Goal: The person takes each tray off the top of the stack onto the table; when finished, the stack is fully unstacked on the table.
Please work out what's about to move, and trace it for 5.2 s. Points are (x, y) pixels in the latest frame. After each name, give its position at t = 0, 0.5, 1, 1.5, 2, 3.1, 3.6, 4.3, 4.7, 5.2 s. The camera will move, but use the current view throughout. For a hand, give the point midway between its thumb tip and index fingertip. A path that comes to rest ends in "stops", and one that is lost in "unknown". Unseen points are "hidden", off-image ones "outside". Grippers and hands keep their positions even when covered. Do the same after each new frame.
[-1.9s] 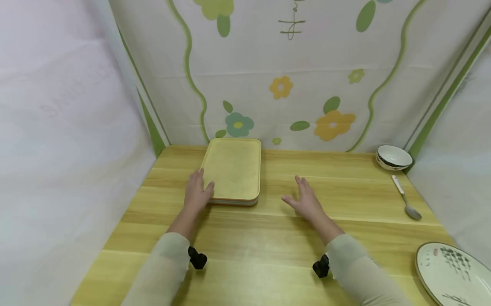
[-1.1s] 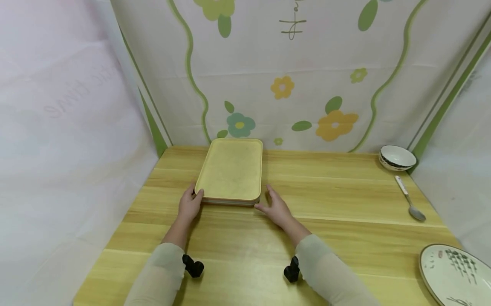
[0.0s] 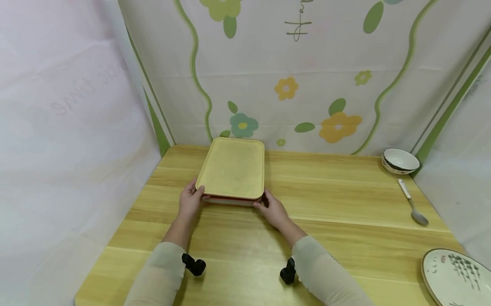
yellow tray: (234, 167) (216, 161) (185, 164) (170, 174) (171, 178) (176, 175) stops
left hand: (199, 183) (176, 182) (143, 185) (124, 195) (122, 199) (135, 202) (138, 199) (180, 188) (197, 193) (200, 195)

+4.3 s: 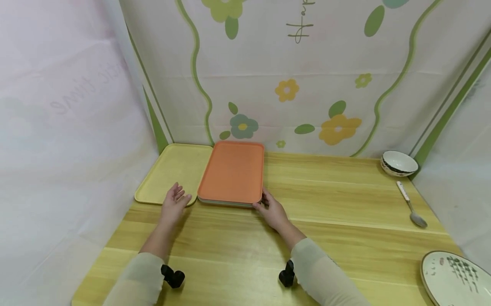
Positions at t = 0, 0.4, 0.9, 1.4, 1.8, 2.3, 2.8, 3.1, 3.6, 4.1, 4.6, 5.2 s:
orange tray: (235, 171) (235, 171) (235, 171) (235, 171) (232, 170) (232, 166) (231, 166) (238, 164) (264, 163) (290, 169) (302, 173) (299, 179)
left hand: (180, 189) (197, 194) (200, 196) (199, 195) (199, 195) (199, 195) (199, 195) stops

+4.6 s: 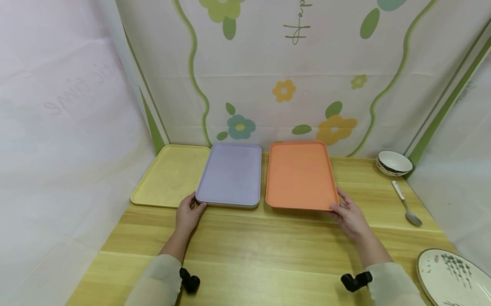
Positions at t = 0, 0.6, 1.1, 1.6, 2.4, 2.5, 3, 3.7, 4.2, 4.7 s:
orange tray: (301, 173) (297, 179) (291, 178) stops
right hand: (336, 198) (332, 198) (325, 199) (323, 200) (304, 187) (298, 186) (271, 187) (258, 192) (257, 188) (257, 186)

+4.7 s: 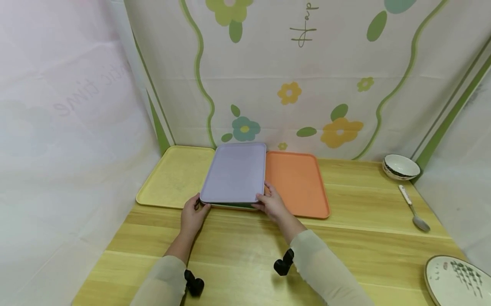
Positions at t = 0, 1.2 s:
lavender tray: (237, 172) (281, 165)
right hand: (261, 188) (315, 186)

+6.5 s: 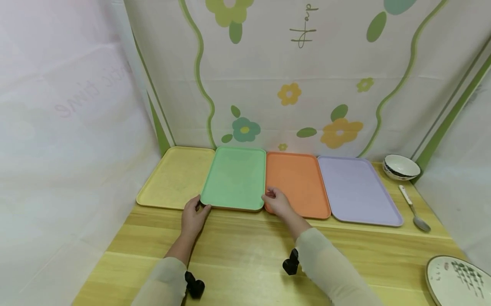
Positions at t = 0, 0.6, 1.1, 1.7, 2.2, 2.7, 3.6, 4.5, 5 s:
mint green tray: (237, 178) (237, 177) (237, 175) (237, 174) (249, 171) (275, 175) (297, 205) (292, 247) (289, 252)
right hand: (265, 192) (262, 196) (262, 191) (262, 189) (281, 185) (316, 184) (342, 195) (325, 213) (320, 217)

